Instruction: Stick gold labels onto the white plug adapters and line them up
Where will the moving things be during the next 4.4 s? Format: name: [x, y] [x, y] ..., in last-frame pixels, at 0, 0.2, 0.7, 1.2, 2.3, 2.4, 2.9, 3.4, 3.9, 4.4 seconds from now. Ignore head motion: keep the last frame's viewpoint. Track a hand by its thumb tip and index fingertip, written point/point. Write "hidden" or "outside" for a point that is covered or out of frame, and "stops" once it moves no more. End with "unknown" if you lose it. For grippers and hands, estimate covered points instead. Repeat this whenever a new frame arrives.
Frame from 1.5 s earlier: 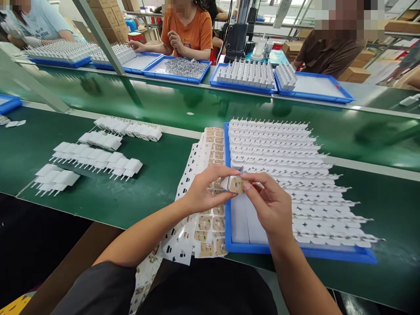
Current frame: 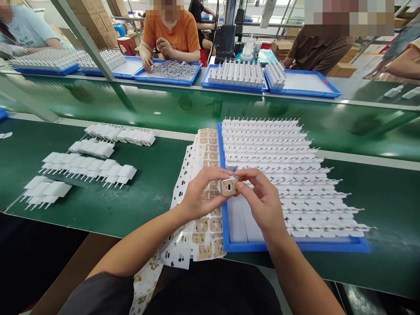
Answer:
white plug adapter: [226, 186] [227, 187] [227, 193] [227, 194] [230, 190] [226, 191] [227, 194] [226, 189] [216, 171] [132, 189]
gold label: [228, 187] [228, 188] [228, 194] [227, 196] [227, 192] [226, 192] [229, 195] [227, 191] [224, 198] [217, 196]
left hand: [232, 194]/[231, 178] [230, 192]/[229, 181] [232, 196]/[229, 189] [232, 198]/[227, 187] [223, 189]/[226, 184] [226, 191]/[226, 185] [230, 196]/[230, 188] [232, 196]/[228, 182] [223, 178]/[216, 163] [139, 189]/[135, 175]
right hand: [236, 183]/[233, 176] [230, 187]/[231, 179] [233, 188]/[230, 185] [235, 187]/[229, 184] [222, 197]/[226, 181] [225, 193]/[227, 181] [233, 188]/[230, 184] [237, 181]/[234, 179] [232, 193]/[229, 193] [224, 192]/[224, 186]

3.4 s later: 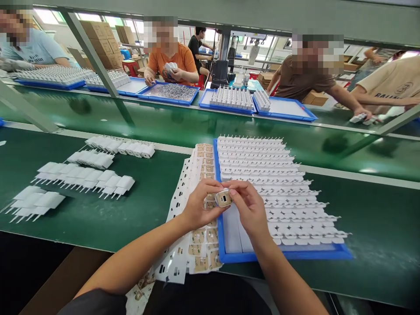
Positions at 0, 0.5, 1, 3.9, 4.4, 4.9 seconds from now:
white plug adapter: [222, 198] [213, 181] [130, 199] hidden hidden hidden
gold label: [223, 199] [221, 205] [214, 204] hidden hidden hidden
sheet of gold labels: [204, 219] [204, 219] [204, 219] [188, 216] [190, 232] [197, 227]
left hand: [228, 205]/[224, 191] [220, 188]/[213, 174] [138, 199]/[134, 186] unknown
right hand: [231, 190]/[229, 189] [228, 201]/[225, 200] [220, 200]/[220, 194] [206, 248]/[199, 247] [210, 280]/[201, 278] [213, 266]/[208, 268]

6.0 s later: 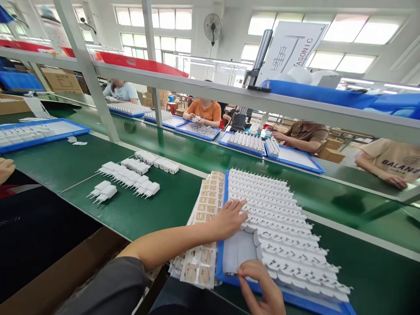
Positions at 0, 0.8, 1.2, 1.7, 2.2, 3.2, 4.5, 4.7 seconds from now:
gold label: [231, 275] [223, 220] [223, 218] [231, 211] [230, 211] [229, 212] stops
left hand: [239, 227]/[245, 218] [225, 213]/[222, 199] [224, 213]/[224, 202] [225, 218]/[228, 203] [225, 219]/[228, 204] [226, 218]/[230, 206] [226, 218]/[229, 213] [225, 218]/[228, 209]
right hand: [243, 277]/[239, 277] [229, 217]/[229, 218] [230, 216]/[229, 216] [238, 209]/[239, 208] [236, 209]/[237, 208] [233, 209]/[236, 210] [230, 212]/[230, 210] [232, 212]/[230, 206]

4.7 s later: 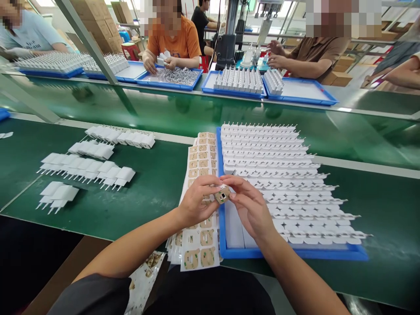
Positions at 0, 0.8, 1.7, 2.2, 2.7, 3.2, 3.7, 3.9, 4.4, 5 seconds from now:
white plug adapter: [222, 193] [194, 156] [68, 190] [38, 182] [41, 186] [39, 193] stops
gold label: [222, 195] [208, 207] hidden hidden hidden hidden hidden hidden hidden hidden
gold label: hidden hidden hidden hidden hidden hidden hidden hidden [223, 287] [246, 294]
sheet of gold labels: [201, 214] [201, 214] [201, 214] [201, 214] [201, 214] [201, 214] [193, 203] [193, 204] [194, 200] [194, 200]
left hand: [222, 198]/[223, 192] [199, 160]/[193, 148] [85, 193]/[58, 178] [62, 184]/[26, 169] [51, 191]/[32, 180] [139, 225]/[143, 209] [188, 262]/[200, 240] [185, 255]/[200, 239] [228, 223]/[234, 206] [239, 246]/[229, 223]
right hand: [229, 191]/[225, 184] [213, 206]/[209, 209] [204, 215]/[203, 206] [167, 268]/[164, 257] [101, 288]/[105, 276] [189, 281]/[181, 272] [196, 258]/[194, 251] [196, 257]/[193, 255] [236, 293]/[232, 304] [258, 288]/[257, 294]

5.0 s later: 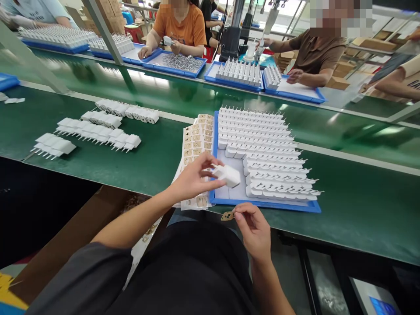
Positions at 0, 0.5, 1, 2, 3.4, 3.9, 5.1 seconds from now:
white plug adapter: [228, 176] [201, 200] [198, 202] [194, 201] [191, 199] [186, 191] [55, 138]
gold label: [227, 216] [197, 221] [208, 207] [198, 204] [194, 206] [186, 238] hidden
left hand: [225, 182]/[219, 168] [204, 212]/[195, 196] [201, 214]/[199, 192] [199, 213]/[197, 193] [197, 210]/[189, 204] [189, 199]/[181, 186] [65, 146]/[54, 135]
right hand: [236, 214]/[235, 214] [205, 216]/[204, 216] [215, 203]/[215, 203] [204, 200]/[206, 199] [201, 200]/[199, 196] [191, 221]/[188, 225] [128, 222]/[130, 217]

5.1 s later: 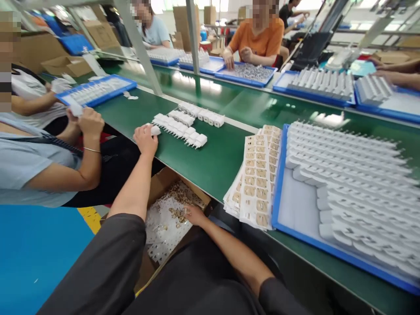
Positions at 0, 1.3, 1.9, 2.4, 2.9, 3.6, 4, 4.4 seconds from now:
white plug adapter: hidden hidden hidden hidden hidden [317, 170] [264, 211] [262, 227]
gold label: hidden hidden hidden [271, 229] [282, 229] [283, 235] [266, 251] [258, 270]
sheet of gold labels: [257, 179] [251, 175] [254, 177] [261, 177] [271, 181] stops
left hand: [157, 137]/[153, 128] [252, 220]/[261, 203] [252, 219]/[260, 204] [258, 219]/[265, 203] [288, 182]/[294, 168] [308, 184]/[318, 179] [267, 227]/[260, 201] [261, 241]/[263, 215]
right hand: [180, 211]/[181, 207] [264, 222]/[262, 215] [264, 220]/[263, 214] [287, 237]/[282, 235] [289, 237]/[287, 235] [296, 239]/[292, 239] [277, 248]/[276, 250] [266, 259]/[264, 263]

